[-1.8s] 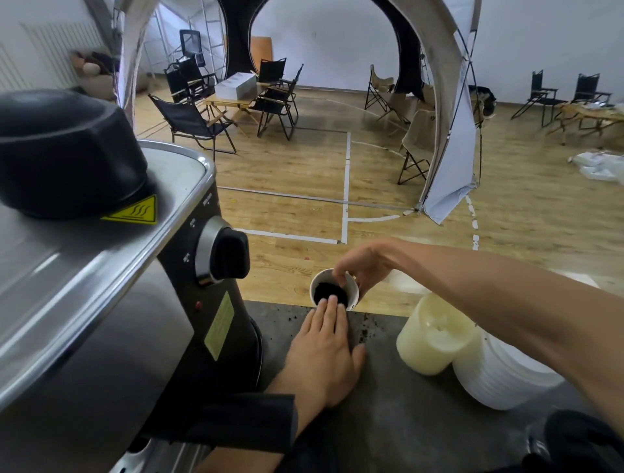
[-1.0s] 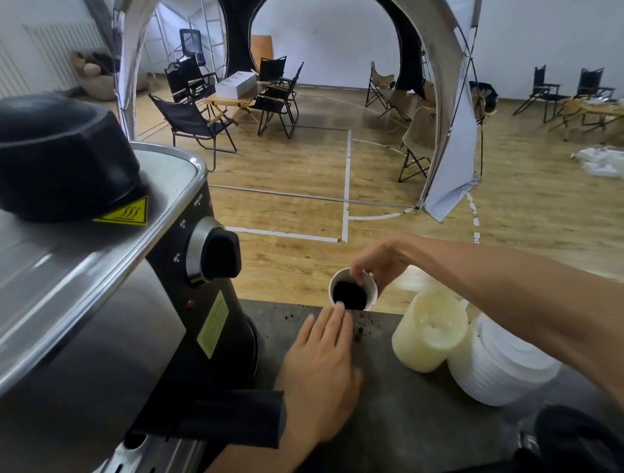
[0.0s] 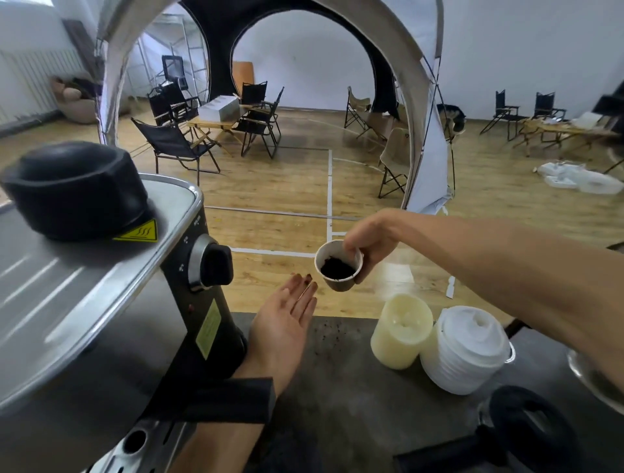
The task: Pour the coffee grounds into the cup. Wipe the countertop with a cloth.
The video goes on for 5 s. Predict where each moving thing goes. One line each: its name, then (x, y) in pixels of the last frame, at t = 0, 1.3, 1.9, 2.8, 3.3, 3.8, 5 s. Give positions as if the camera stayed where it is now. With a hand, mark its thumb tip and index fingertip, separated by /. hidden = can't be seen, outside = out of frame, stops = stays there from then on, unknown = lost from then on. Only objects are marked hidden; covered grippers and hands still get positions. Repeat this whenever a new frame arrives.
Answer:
black paper cup with white interior: (338, 265) (359, 310) (392, 404) (402, 403) (402, 403) (402, 403) outside
blue-gray cloth: (288, 454) (288, 454) (288, 454) outside (292, 413) (286, 308) (305, 386)
left hand: (287, 292)/(300, 276) (326, 323)/(330, 283) outside/(344, 461) outside outside/(321, 424) (281, 346)/(276, 310) (355, 471)/(351, 427)
right hand: (355, 263)/(342, 264) (389, 318)/(365, 309) (417, 403)/(424, 403) outside outside (371, 433)/(442, 368) outside

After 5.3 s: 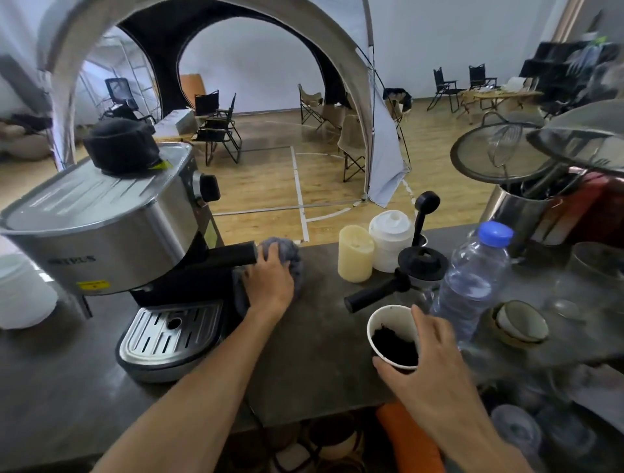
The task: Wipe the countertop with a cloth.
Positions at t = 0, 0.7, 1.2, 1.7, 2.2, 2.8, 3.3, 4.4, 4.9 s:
black paper cup with white interior: (394, 339) (396, 339) (397, 341) (396, 341) (396, 331) (280, 309) (276, 316) stops
blue-gray cloth: (271, 269) (287, 334) (258, 272) (274, 296) (295, 427) outside (38, 415) outside outside
left hand: (284, 262)/(276, 246) (333, 339)/(327, 309) (279, 264)/(270, 249) (305, 292)/(304, 278) (337, 434)/(357, 398) outside (99, 399)/(105, 368) outside outside
right hand: (372, 361)/(412, 301) (377, 364)/(413, 307) (375, 362)/(408, 303) (380, 365)/(408, 305) (379, 348)/(399, 304) (263, 320)/(299, 287) (173, 378)/(211, 330) outside outside

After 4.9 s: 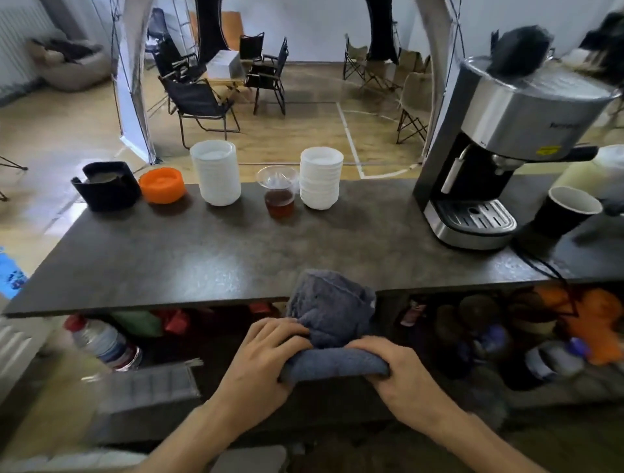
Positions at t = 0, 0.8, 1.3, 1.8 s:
blue-gray cloth: (331, 327) (296, 362) (296, 383) (297, 384)
left hand: (299, 374)/(314, 349) (251, 386)/(263, 363) (293, 401)/(285, 371) (290, 408)/(284, 375)
right hand: (360, 372)/(344, 348) (321, 368)/(308, 346) (303, 395)/(306, 369) (308, 407)/(314, 372)

